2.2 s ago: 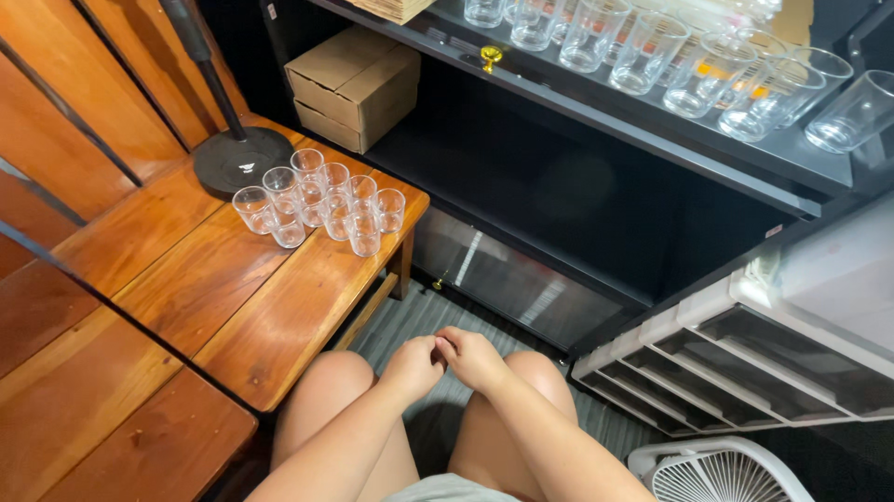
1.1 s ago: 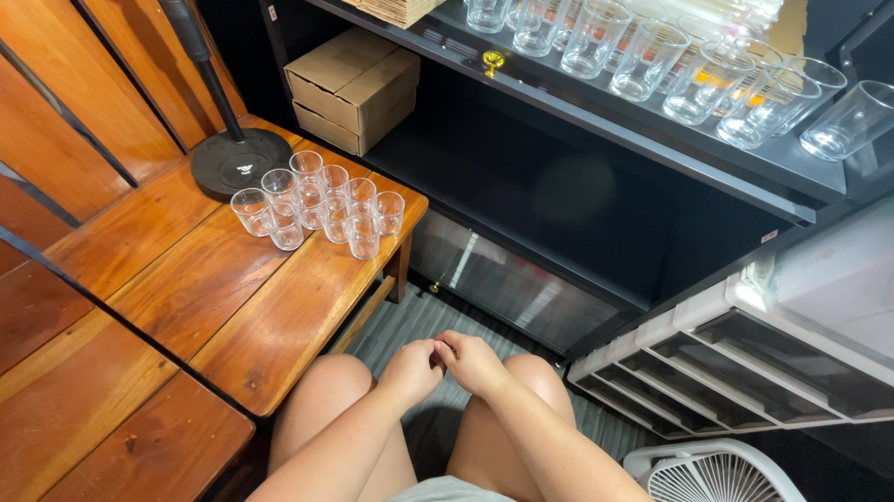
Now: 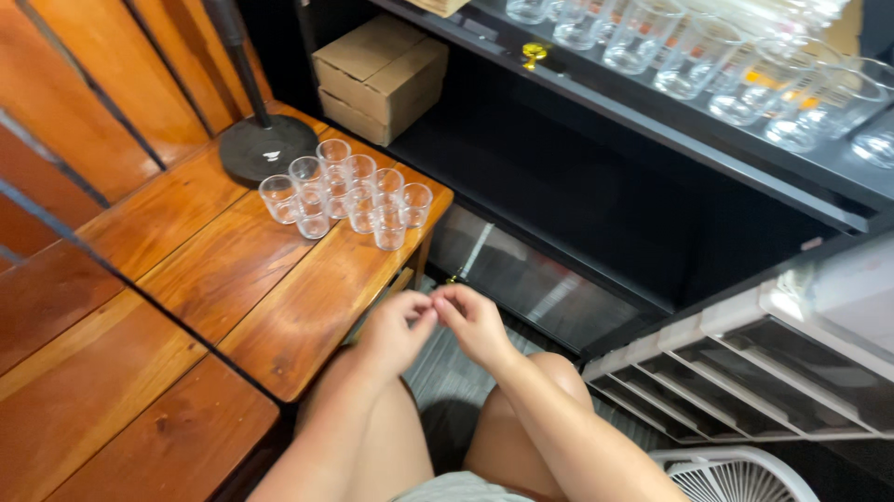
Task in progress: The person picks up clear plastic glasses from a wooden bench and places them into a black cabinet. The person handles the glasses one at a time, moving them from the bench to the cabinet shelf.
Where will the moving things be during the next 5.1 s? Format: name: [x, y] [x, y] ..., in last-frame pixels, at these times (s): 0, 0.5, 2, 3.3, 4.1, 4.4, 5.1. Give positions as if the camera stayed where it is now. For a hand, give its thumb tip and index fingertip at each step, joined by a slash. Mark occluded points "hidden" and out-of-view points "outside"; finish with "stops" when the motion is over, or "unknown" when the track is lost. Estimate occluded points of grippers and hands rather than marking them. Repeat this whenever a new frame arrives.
clear plastic glass: [311, 215] [311, 215] [423, 244] [892, 133] [891, 125] [888, 126] [881, 143]
left hand: [435, 312]/[432, 304] [292, 236]/[266, 218] [420, 264]/[394, 238] [888, 182]/[891, 127] [866, 180]/[874, 146] [861, 187]/[871, 147] [579, 330]/[584, 290]
right hand: [436, 301]/[430, 298] [314, 253]/[329, 227] [418, 268]/[437, 243] [877, 156]/outside [872, 156]/outside [878, 164]/outside [598, 292]/[585, 282]

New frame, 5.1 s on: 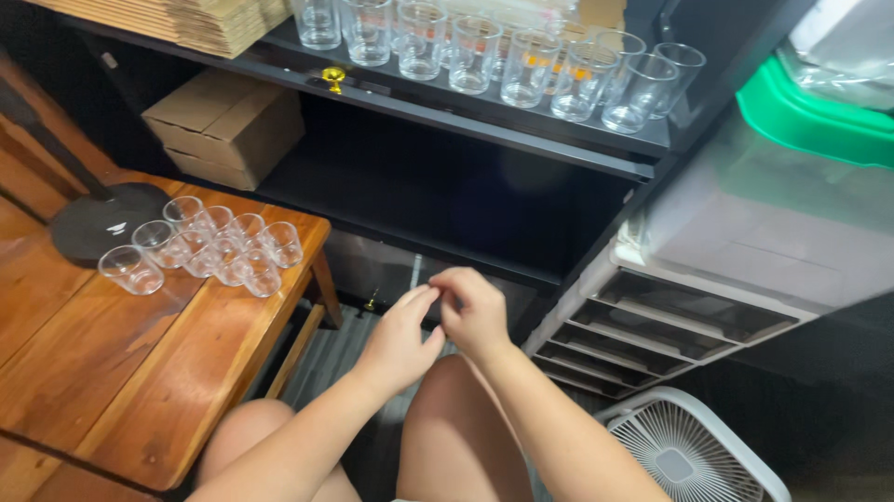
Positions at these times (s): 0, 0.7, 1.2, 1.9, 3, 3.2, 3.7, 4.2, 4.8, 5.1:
clear plastic glass: [257, 273] [257, 273] [257, 273] [257, 273] [257, 273] [257, 273] [257, 273] [257, 273] [263, 277] [303, 283]
left hand: [440, 331]/[438, 291] [368, 373]/[373, 360] [362, 370]/[361, 366] [362, 367]/[362, 365] [361, 368]/[361, 365] [360, 368]/[361, 364] [342, 350]/[344, 345] [261, 295]/[237, 287] [264, 295]/[239, 283] [305, 302]/[281, 289]
right hand: [448, 290]/[429, 284] [377, 360]/[365, 358] [367, 362]/[359, 361] [368, 361]/[363, 362] [370, 360]/[367, 363] [371, 360]/[367, 362] [363, 347]/[356, 346] [275, 296]/[292, 267] [260, 301]/[278, 271] [302, 305]/[313, 276]

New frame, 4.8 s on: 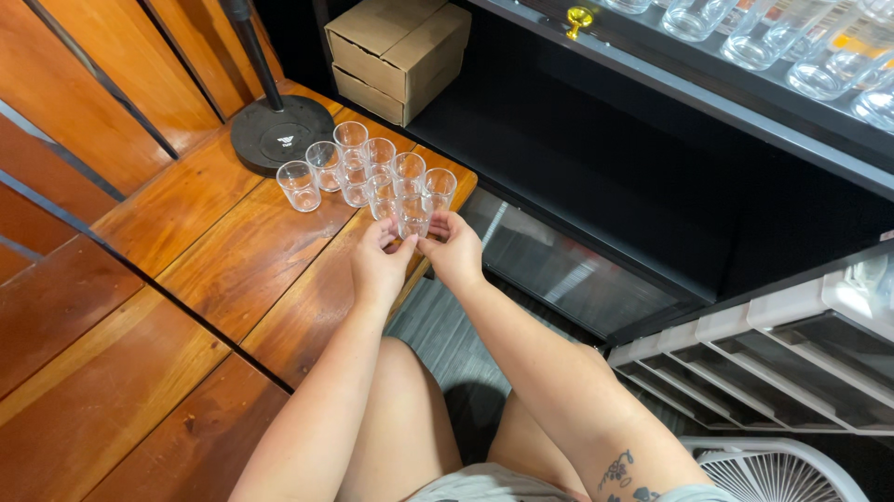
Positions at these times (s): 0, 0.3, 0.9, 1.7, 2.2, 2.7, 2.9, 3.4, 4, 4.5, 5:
clear plastic glass: [412, 218] [452, 233] [642, 254] [723, 268] [721, 267] [727, 260] stops
left hand: [416, 238]/[393, 220] [458, 255]/[434, 236] [639, 275]/[628, 250] [714, 280]/[709, 260] [714, 280]/[710, 256] [726, 276]/[718, 252] [729, 276]/[722, 249] [713, 277]/[704, 251] [601, 301]/[588, 274] [497, 317]/[490, 292] [494, 318]/[494, 299]
right hand: [412, 242]/[430, 216] [450, 256]/[465, 229] [627, 274]/[655, 258] [700, 282]/[743, 274] [690, 296]/[732, 288] [705, 282]/[732, 278] [714, 279]/[742, 270] [683, 295]/[712, 283] [584, 303]/[596, 275] [495, 322]/[495, 293] [495, 308]/[493, 299]

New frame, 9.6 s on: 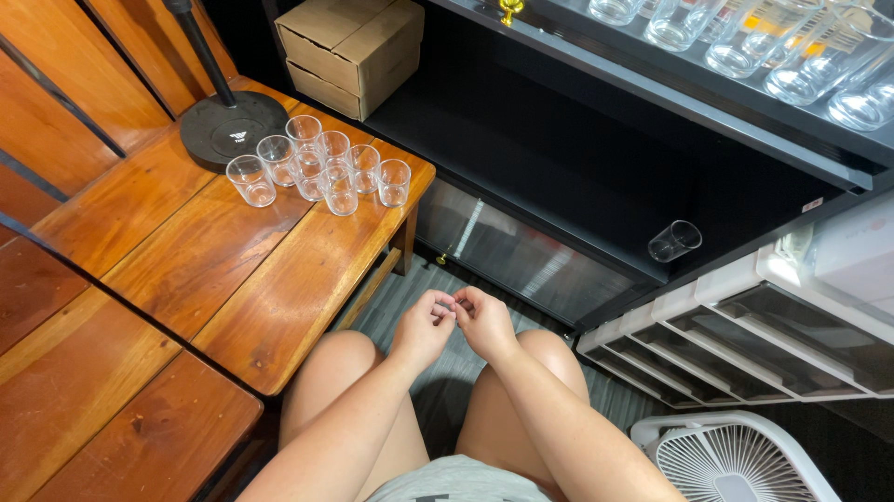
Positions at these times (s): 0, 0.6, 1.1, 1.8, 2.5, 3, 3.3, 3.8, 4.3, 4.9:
clear plastic glass: [394, 183] [394, 183] [394, 183] [394, 184] [502, 213] [634, 260] [668, 265] [678, 263] stops
left hand: [450, 318]/[451, 306] [450, 312]/[452, 299] [405, 224]/[387, 203] [407, 215]/[378, 185] [501, 254]/[485, 215] [623, 290]/[618, 252] [655, 290]/[653, 253] [667, 286]/[666, 252] [673, 283]/[671, 249] [664, 285]/[658, 258]
right hand: [455, 309]/[451, 303] [454, 302]/[449, 297] [432, 221]/[435, 211] [402, 208]/[410, 179] [503, 240]/[524, 212] [621, 288]/[653, 267] [643, 293]/[685, 274] [655, 285]/[696, 274] [659, 284]/[696, 274] [658, 286]/[679, 277]

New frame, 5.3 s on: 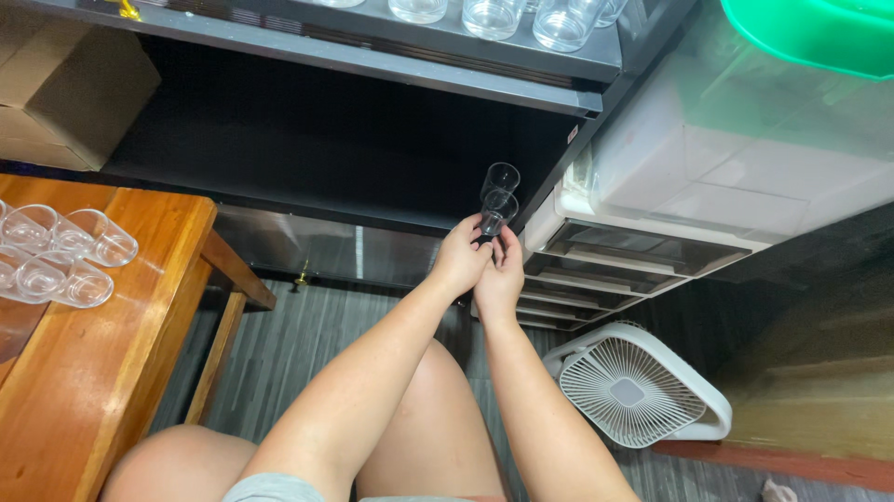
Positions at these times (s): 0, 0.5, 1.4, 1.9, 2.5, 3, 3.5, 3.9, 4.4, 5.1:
left hand: [491, 245]/[480, 216] [494, 244]/[482, 212] [320, 309]/[303, 282] [289, 359]/[276, 328] [289, 361]/[280, 334] [291, 363]/[282, 338] [287, 363]/[280, 341] [288, 363]/[280, 341] [289, 362]/[281, 342] [250, 350]/[243, 324]
right hand: [486, 247]/[505, 227] [484, 244]/[507, 221] [309, 320]/[301, 288] [282, 354]/[275, 338] [285, 359]/[279, 346] [285, 360]/[280, 348] [285, 364]/[280, 349] [288, 365]/[281, 349] [288, 364]/[281, 350] [253, 339]/[248, 323]

